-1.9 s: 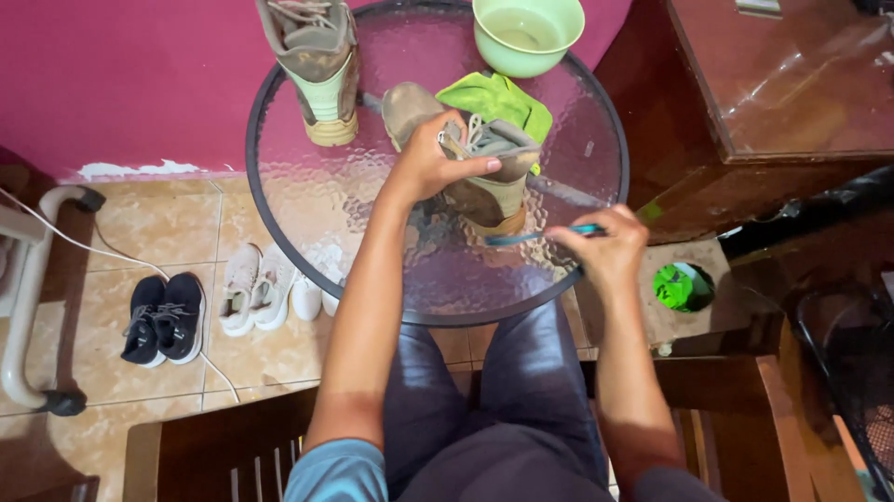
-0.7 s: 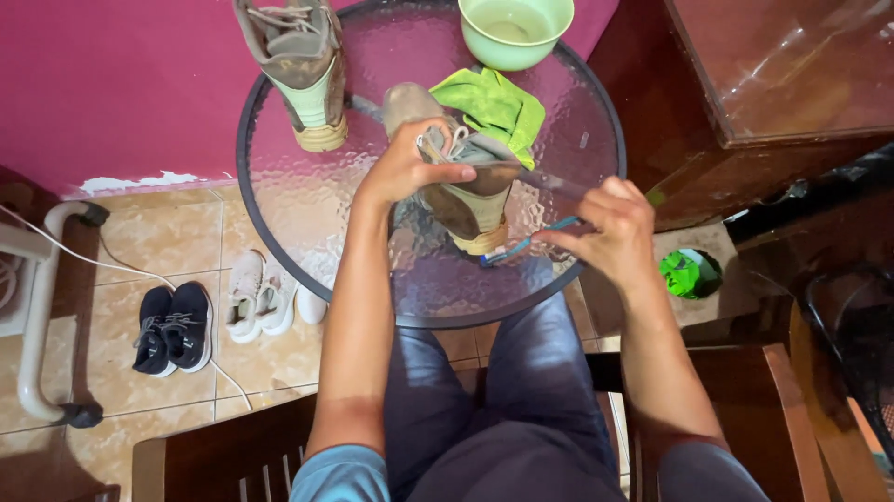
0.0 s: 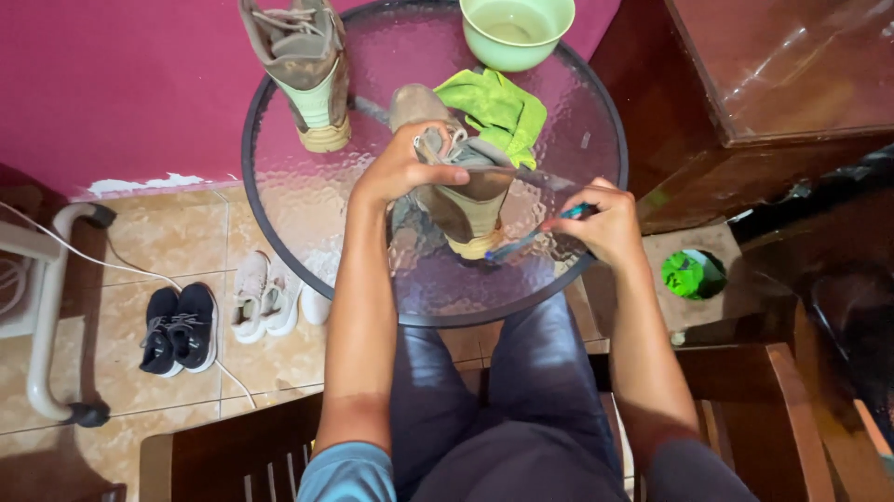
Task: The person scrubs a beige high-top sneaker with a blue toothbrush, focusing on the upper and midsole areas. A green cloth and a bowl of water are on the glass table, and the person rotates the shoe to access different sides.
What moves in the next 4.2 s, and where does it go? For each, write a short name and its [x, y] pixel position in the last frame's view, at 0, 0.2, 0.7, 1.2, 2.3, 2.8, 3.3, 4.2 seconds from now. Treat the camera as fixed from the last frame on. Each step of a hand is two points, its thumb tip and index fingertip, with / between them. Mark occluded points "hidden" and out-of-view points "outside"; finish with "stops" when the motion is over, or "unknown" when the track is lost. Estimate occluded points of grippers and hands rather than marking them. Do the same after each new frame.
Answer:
right hand: [543, 226]/[563, 212] [532, 228]/[552, 212] [534, 237]/[553, 216] [536, 232]/[556, 212] [537, 215]/[551, 194] [539, 215]/[560, 200] [536, 222]/[562, 211] [531, 234]/[561, 226]

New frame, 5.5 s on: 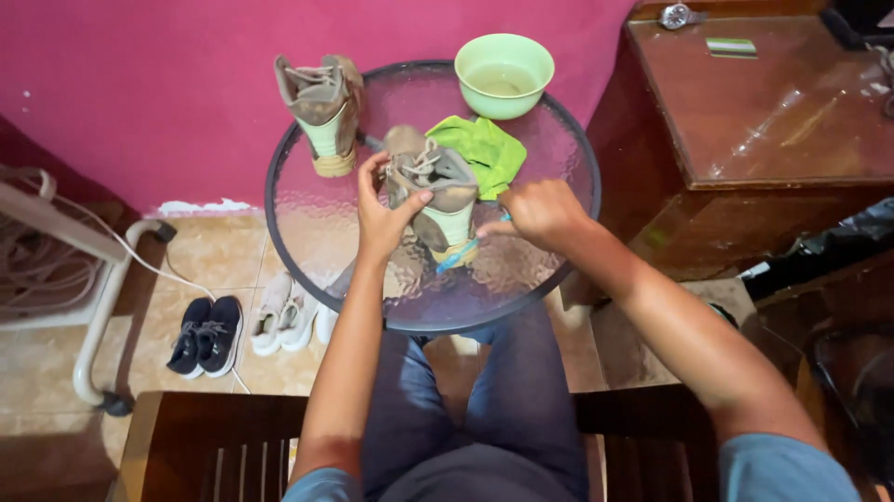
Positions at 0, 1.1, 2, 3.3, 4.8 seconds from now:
blue toothbrush: [476, 241] [504, 214] [495, 235] [489, 247] [507, 224]
left hand: [432, 194]/[385, 154] [448, 179]/[434, 153] [457, 193]/[440, 161] [452, 197]/[436, 163] [449, 200]/[443, 166]
right hand: [482, 232]/[512, 211] [529, 221]/[529, 227] [515, 239]/[518, 239] [512, 247]/[520, 251] [531, 224]/[535, 219]

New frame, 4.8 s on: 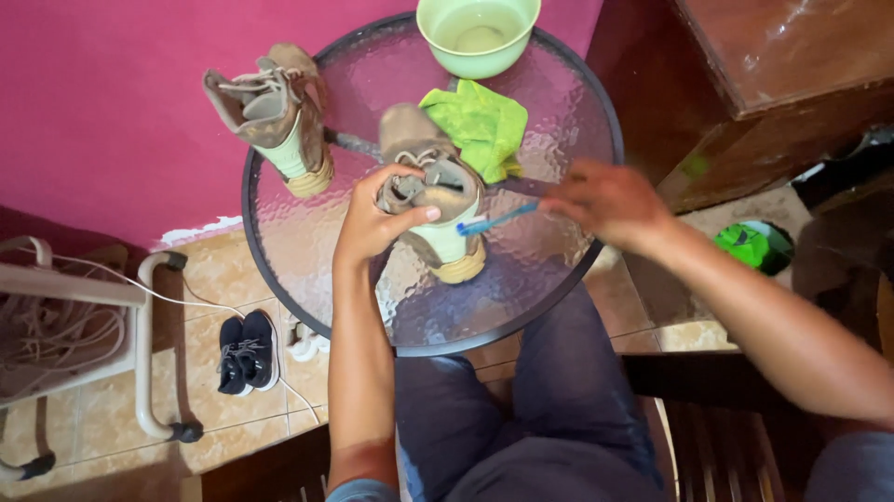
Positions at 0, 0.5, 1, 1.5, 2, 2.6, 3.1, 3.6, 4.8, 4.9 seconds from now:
beige high-top sneaker: [434, 194] [437, 192] [442, 196] [451, 197] [447, 198] [448, 201] [441, 213] [426, 218] [439, 203] [437, 203]
blue toothbrush: [515, 213] [521, 206] [525, 196] [506, 226] [530, 215] [513, 227] [472, 229] [475, 238] [492, 246] [521, 250]
left hand: [441, 212]/[425, 172] [443, 225]/[428, 181] [455, 222]/[430, 172] [459, 219]/[436, 177] [461, 217]/[434, 173] [461, 209]/[431, 174] [414, 174]/[425, 178] [408, 187]/[421, 181] [442, 192]/[425, 169] [440, 192]/[424, 172]
right hand: [543, 209]/[546, 199] [551, 194]/[563, 180] [555, 185]/[573, 175] [537, 226]/[556, 223] [567, 214]/[599, 209] [545, 235]/[579, 238] [497, 240]/[532, 242] [502, 255]/[515, 268] [521, 260]/[533, 265] [551, 265]/[555, 273]

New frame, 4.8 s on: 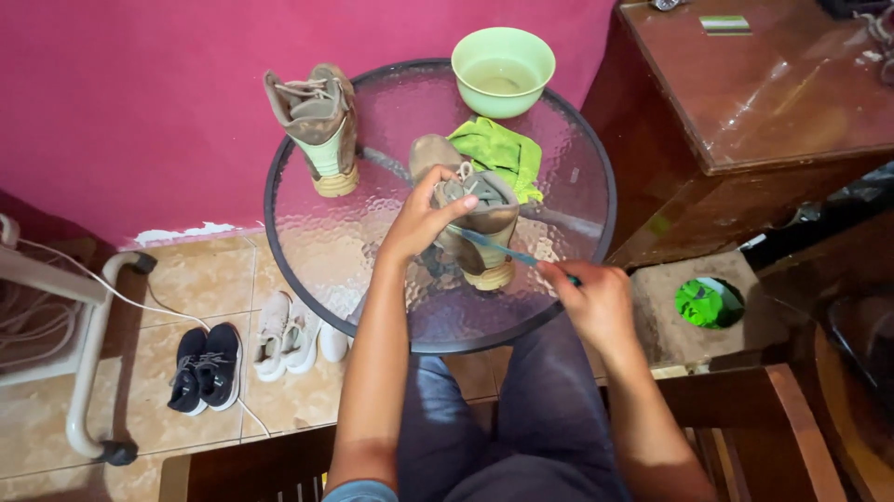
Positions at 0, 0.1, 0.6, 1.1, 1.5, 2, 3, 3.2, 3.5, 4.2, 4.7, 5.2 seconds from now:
blue toothbrush: [513, 254] [537, 261] [543, 260] [528, 267] [495, 251] [497, 251] [522, 272] [512, 263] [530, 291] [510, 265] stops
right hand: [540, 267]/[547, 275] [564, 275]/[566, 284] [565, 273]/[566, 278] [549, 276]/[552, 287] [518, 261]/[522, 268] [520, 260]/[525, 265] [537, 282]/[547, 292] [528, 274]/[538, 290] [547, 308]/[552, 318] [529, 280]/[538, 291] stops

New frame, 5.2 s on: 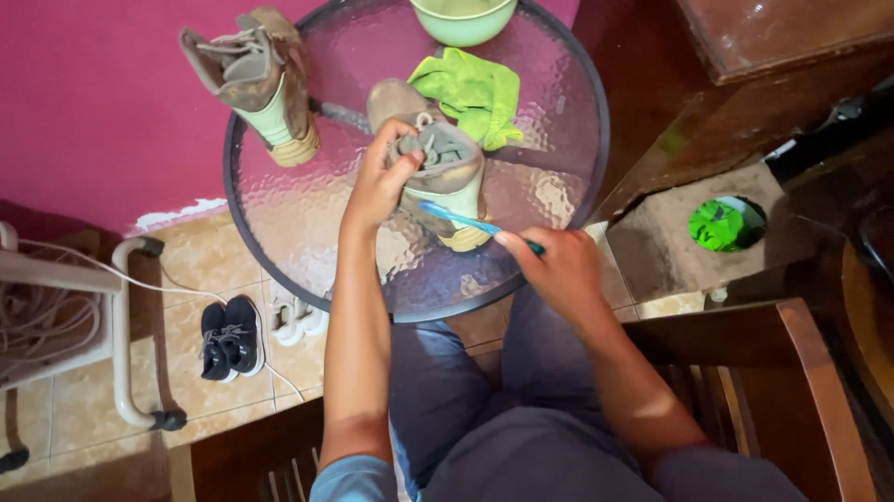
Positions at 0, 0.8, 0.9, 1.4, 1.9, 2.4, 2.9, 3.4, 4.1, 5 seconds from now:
beige high-top sneaker: [434, 165] [431, 166] [430, 166] [423, 170] [415, 180] [412, 184] [419, 180] [426, 175] [428, 177] [420, 182]
blue toothbrush: [479, 224] [538, 211] [530, 207] [508, 222] [516, 200] [514, 178] [475, 189] [483, 174] [502, 155] [501, 232]
left hand: [423, 152]/[420, 141] [420, 159]/[416, 141] [417, 160]/[416, 141] [396, 148]/[378, 114] [432, 197]/[410, 199] [424, 186]/[406, 132] [428, 181]/[419, 178] [428, 178]/[420, 176] [425, 178]/[413, 156] [418, 181]/[405, 162]
right hand: [500, 241]/[518, 253] [561, 215]/[573, 224] [551, 210]/[565, 219] [528, 228]/[534, 225] [536, 205]/[545, 199] [527, 179]/[542, 167] [487, 187]/[498, 171] [500, 168]/[508, 148] [515, 152]/[526, 136] [529, 257]/[523, 249]

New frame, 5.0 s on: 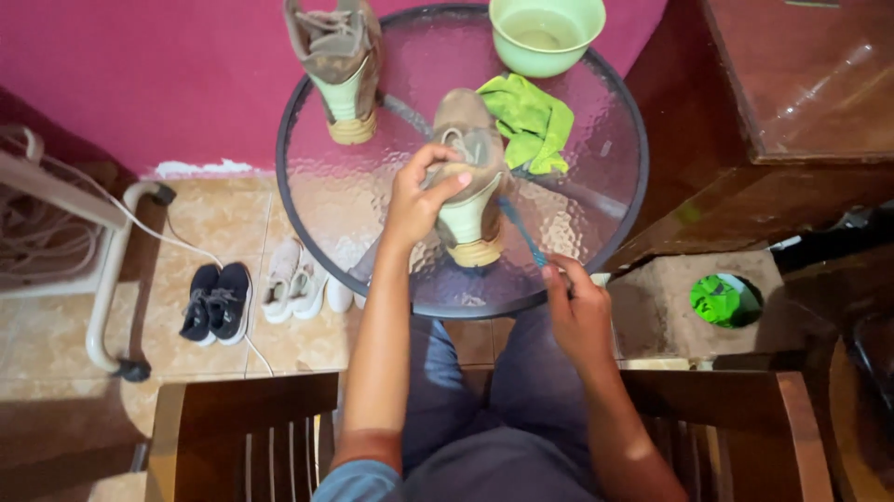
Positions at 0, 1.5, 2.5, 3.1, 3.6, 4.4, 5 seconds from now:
beige high-top sneaker: [468, 177] [450, 177] [422, 192] [449, 180] [450, 190] [441, 179] [449, 161]
blue toothbrush: [528, 241] [501, 249] [526, 183] [507, 241] [514, 256] [526, 220] [536, 230]
left hand: [466, 175]/[458, 156] [433, 177]/[430, 158] [400, 196]/[373, 194] [465, 154]/[450, 146] [472, 166]/[453, 167] [458, 122]/[440, 148] [483, 112]/[451, 114]
right hand: [549, 271]/[545, 262] [524, 255]/[520, 255] [544, 204]/[543, 198] [524, 247]/[523, 248] [526, 263]/[526, 257] [540, 218]/[547, 213] [551, 234]/[558, 228]

